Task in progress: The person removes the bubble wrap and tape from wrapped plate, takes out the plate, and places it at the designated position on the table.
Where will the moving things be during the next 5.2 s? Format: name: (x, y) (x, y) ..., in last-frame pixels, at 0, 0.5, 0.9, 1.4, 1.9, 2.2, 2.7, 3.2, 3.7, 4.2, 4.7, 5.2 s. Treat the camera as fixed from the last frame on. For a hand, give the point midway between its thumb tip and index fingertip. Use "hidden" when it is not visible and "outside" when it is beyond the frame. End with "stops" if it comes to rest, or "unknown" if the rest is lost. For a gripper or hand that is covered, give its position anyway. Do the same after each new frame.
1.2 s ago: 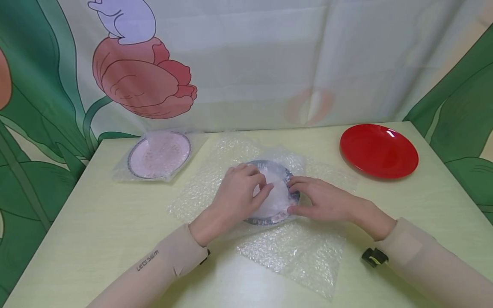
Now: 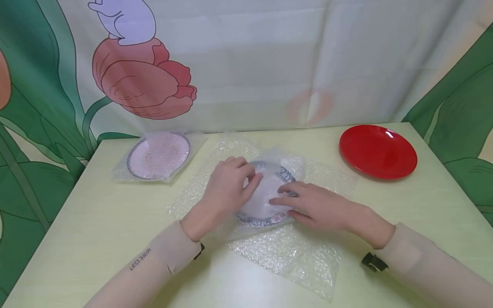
left hand: (250, 176) (241, 167) (233, 161) (230, 153) (233, 163) (233, 166) (237, 169) (237, 170) (237, 170) (238, 175) (239, 178) (243, 170)

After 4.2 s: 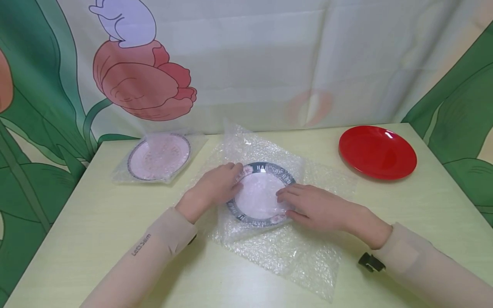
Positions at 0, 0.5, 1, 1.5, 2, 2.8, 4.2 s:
left hand: (237, 176) (239, 179) (243, 171) (258, 189) (246, 189) (238, 190) (197, 188)

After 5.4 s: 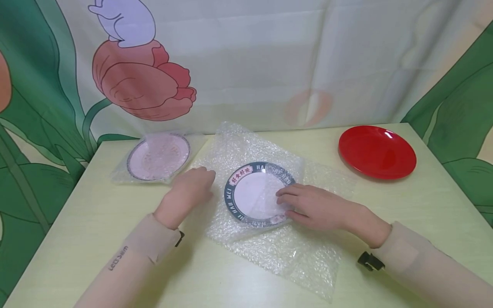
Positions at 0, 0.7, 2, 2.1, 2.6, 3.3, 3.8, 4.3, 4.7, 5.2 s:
left hand: (208, 184) (228, 185) (235, 195) (235, 195) stops

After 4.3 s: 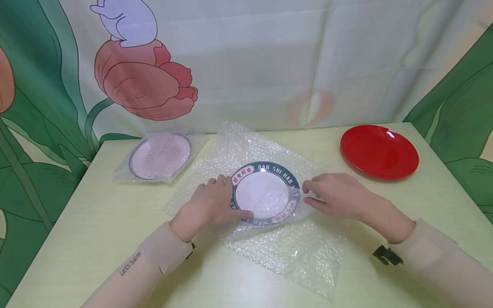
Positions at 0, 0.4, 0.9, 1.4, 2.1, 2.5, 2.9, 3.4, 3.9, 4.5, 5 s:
left hand: (236, 193) (236, 193) (235, 191) (234, 188) (222, 195) stops
right hand: (295, 195) (295, 197) (295, 198) (295, 198) (292, 194) (291, 193) (292, 193) (298, 197) (300, 208) (299, 224) (300, 231)

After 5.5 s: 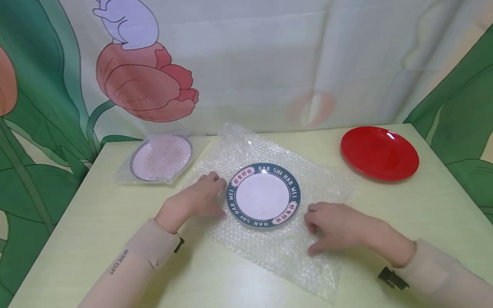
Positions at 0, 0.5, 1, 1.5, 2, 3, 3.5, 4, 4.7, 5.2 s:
white plate with teal lettered rim: (263, 195) (263, 195) (263, 195) (263, 195) (264, 195) (274, 195) (288, 192) (301, 185) (324, 171) (348, 162)
right hand: (300, 234) (298, 224) (292, 193) (284, 179) (283, 181) (292, 178) (303, 175) (316, 171) (338, 167) (360, 162)

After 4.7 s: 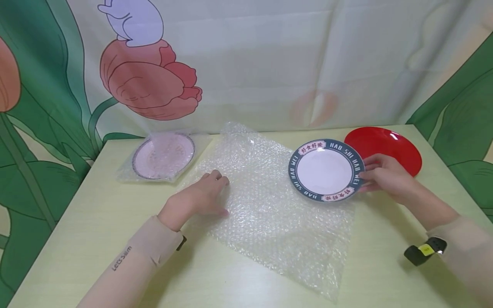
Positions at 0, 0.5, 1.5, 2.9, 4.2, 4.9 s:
white plate with teal lettered rim: (327, 171) (351, 163) (381, 154) stops
right hand: (341, 167) (363, 162) (388, 164) (390, 166) (309, 191) (306, 196)

